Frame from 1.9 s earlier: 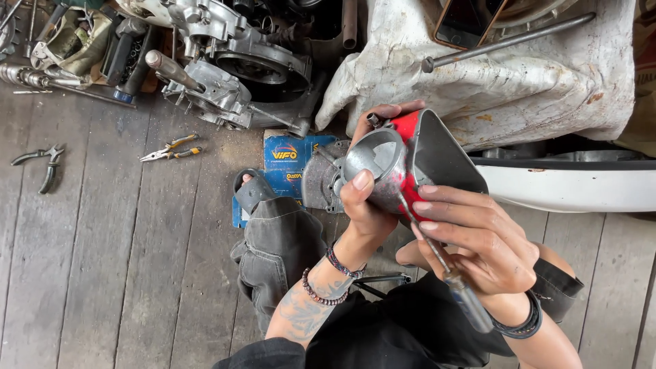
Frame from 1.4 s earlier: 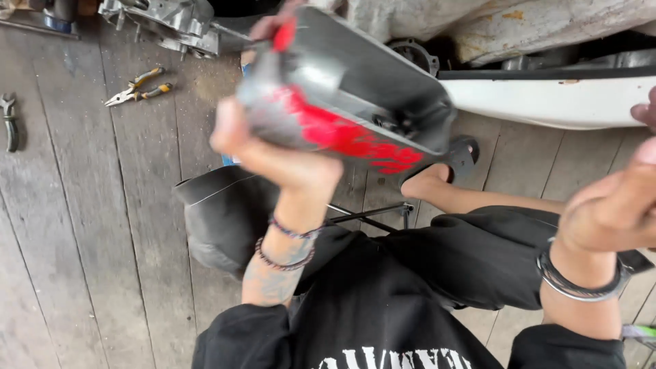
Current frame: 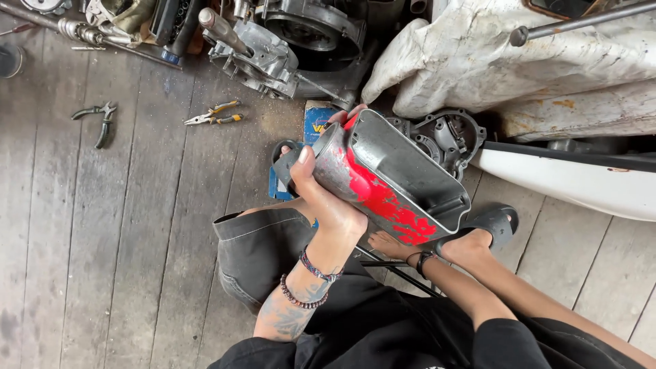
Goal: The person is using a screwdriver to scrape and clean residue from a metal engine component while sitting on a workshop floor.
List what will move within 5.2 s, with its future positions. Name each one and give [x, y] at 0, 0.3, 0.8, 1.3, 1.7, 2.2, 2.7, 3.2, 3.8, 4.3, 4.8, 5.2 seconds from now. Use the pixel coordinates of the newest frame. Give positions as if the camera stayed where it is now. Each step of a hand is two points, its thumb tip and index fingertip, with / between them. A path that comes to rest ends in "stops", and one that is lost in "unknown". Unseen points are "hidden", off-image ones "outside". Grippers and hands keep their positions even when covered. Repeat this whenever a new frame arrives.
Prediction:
red and grey metal engine housing: [390, 179] [391, 175] [411, 190] [460, 198] [467, 180] [497, 183] [492, 180] [493, 174] [490, 178] [489, 179] [485, 186] [481, 187]
screwdriver with clear blue handle: hidden hidden [534, 194] [648, 336] [558, 304] [561, 323] [540, 307] [522, 295] [516, 293] [512, 289] [501, 282] [503, 282]
left hand: [302, 148]/[338, 115] [307, 141]/[341, 108] [331, 139]/[373, 107] [390, 144]/[428, 108] [415, 158]/[448, 104] [439, 194]/[486, 119] [442, 198]/[482, 121] [454, 195]/[484, 124] [452, 199]/[481, 127] [449, 186]/[484, 124] [455, 180]/[492, 126] [463, 180]/[490, 127]
right hand: [379, 250]/[376, 247] [393, 251]/[403, 253] [494, 220]/[489, 207] [576, 241]/[609, 259] [492, 223]/[508, 230] [493, 241]/[533, 272] [485, 238]/[514, 274] [483, 226]/[502, 260] [484, 229]/[501, 264] [484, 236]/[505, 264] [487, 241]/[492, 252] [484, 224]/[496, 249]

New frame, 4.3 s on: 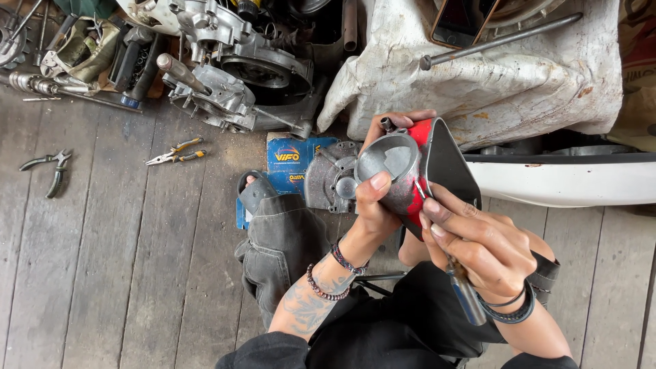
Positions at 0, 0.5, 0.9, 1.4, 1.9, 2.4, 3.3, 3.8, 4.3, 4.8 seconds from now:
screwdriver with clear blue handle: [452, 261] [443, 257] [446, 258] [453, 256] [476, 264] [466, 261] [462, 240] [466, 252] [464, 251] [469, 250]
left hand: [385, 178]/[408, 131] [390, 173]/[415, 132] [395, 172]/[413, 133] [396, 168]/[416, 130] [391, 171]/[421, 130] [391, 169]/[418, 131] [393, 150]/[419, 125] [391, 160]/[419, 126] stops
right hand: [425, 221]/[444, 241] [428, 225]/[433, 234] [424, 213]/[436, 231] [425, 210]/[438, 225] [429, 219]/[461, 237] [424, 212]/[450, 237] [428, 186]/[446, 210] [435, 205]/[451, 227] [436, 203]/[453, 230] [430, 198]/[450, 229]

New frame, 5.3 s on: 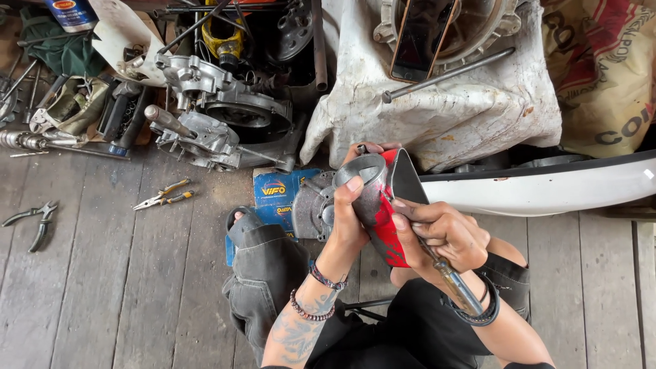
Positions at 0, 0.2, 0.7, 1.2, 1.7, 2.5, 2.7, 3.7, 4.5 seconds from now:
red and grey metal engine housing: [382, 199] [382, 198] [380, 197] [383, 199] [379, 199] [376, 185] stops
screwdriver with clear blue handle: [438, 259] [437, 257] [435, 260] [438, 265] [435, 267] [431, 271] [425, 263] [436, 274] [435, 264]
left hand: [358, 182]/[381, 154] [358, 181]/[381, 153] [358, 183]/[379, 152] [364, 194]/[382, 155] [357, 192]/[378, 155] [346, 212]/[346, 158] [346, 217]/[346, 162] [344, 219]/[347, 161] [336, 221]/[342, 161]
right hand: [393, 214]/[414, 239] [393, 212]/[413, 236] [390, 214]/[413, 239] [401, 216]/[419, 240] [400, 226]/[417, 245] [384, 227]/[403, 247] [381, 223]/[402, 244] [381, 232]/[405, 251] [383, 229]/[406, 249]

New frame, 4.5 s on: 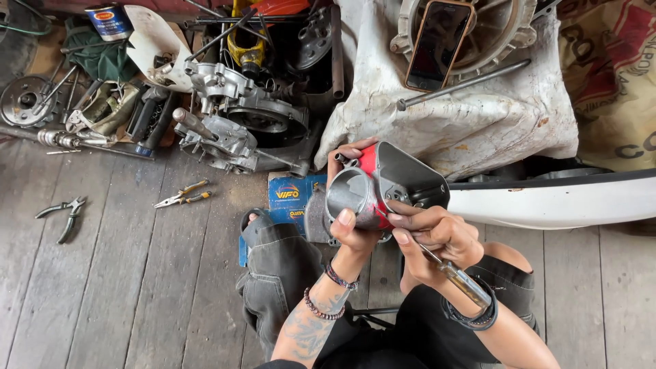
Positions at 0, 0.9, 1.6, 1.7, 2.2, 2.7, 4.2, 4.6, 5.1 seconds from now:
red and grey metal engine housing: [384, 188] [391, 188] [386, 186] [385, 186] [387, 194] [388, 202] [435, 202] [434, 204] [443, 208]
screwdriver with clear blue handle: [442, 262] [439, 263] [430, 267] [445, 259] [494, 225] [446, 241] [451, 255] [464, 261] [465, 266]
left hand: [348, 216]/[356, 162] [357, 213]/[365, 160] [347, 210]/[360, 155] [352, 206]/[359, 151] [330, 180]/[339, 133] [342, 176]/[357, 144] [429, 176]/[398, 192] [429, 226]/[405, 204] [434, 199]/[402, 214]
right hand: [392, 227]/[415, 248] [392, 221]/[412, 245] [375, 232]/[396, 252] [393, 223]/[412, 240] [468, 190]/[467, 197] [415, 217]/[410, 210] [417, 224]/[440, 237] [428, 231]/[449, 241] [430, 236]/[451, 243]

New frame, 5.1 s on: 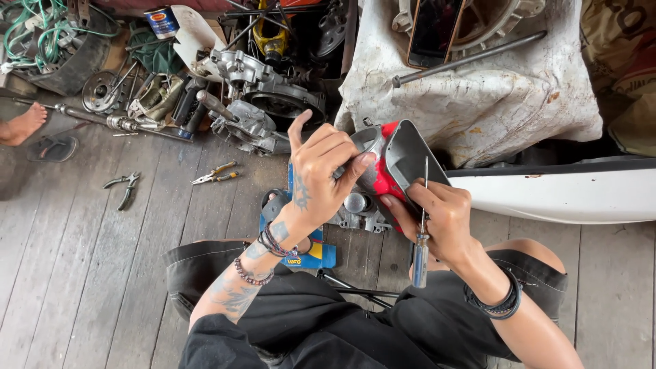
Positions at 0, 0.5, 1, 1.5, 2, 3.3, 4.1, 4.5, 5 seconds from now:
red and grey metal engine housing: [398, 167] [401, 168] [389, 167] [389, 167] [381, 167] [381, 166] [364, 171] [346, 153] [356, 159]
screwdriver with clear blue handle: [423, 228] [436, 226] [422, 222] [419, 225] [413, 225] [411, 226] [412, 232] [433, 237] [417, 223]
left hand: [375, 153]/[353, 170] [386, 178]/[369, 164] [370, 177]/[360, 162] [352, 177]/[357, 167] [353, 176]/[353, 169] [352, 174]/[346, 173] [344, 175]/[355, 108] [320, 157]/[338, 98] [296, 146]/[348, 101]
right hand: [392, 198]/[413, 206] [400, 196]/[423, 211] [387, 193]/[410, 208] [386, 195]/[409, 211] [379, 197]/[403, 211] [379, 198]/[403, 214] [380, 207]/[405, 208] [424, 196]/[415, 184] [378, 180]/[396, 184]

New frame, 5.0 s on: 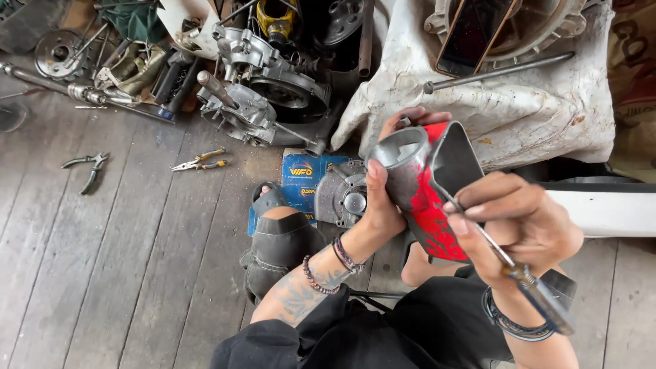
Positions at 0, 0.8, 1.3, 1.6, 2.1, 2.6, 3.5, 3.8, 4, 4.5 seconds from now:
red and grey metal engine housing: [435, 184] [413, 167] [411, 163] [411, 166] [412, 167] [408, 165] [410, 167] stops
screwdriver with clear blue handle: [507, 263] [458, 264] [444, 258] [451, 261] [448, 263] [448, 258] [454, 257] [454, 254] [456, 260] [454, 261]
left hand: [372, 166]/[420, 116] [380, 178]/[406, 124] [388, 176]/[406, 121] [388, 176]/[405, 123] [387, 175]/[410, 121] [389, 172]/[407, 119] [392, 172]/[410, 118] [394, 171]/[412, 118] [394, 173]/[417, 119] [392, 177]/[415, 123]
right hand: [458, 210]/[479, 217] [423, 222]/[437, 232] [417, 213]/[432, 232] [420, 212]/[437, 233] [421, 215]/[435, 235] [421, 211]/[436, 229] [424, 210]/[439, 227] [428, 207]/[442, 229] [429, 213]/[442, 230] [427, 221]/[440, 233]

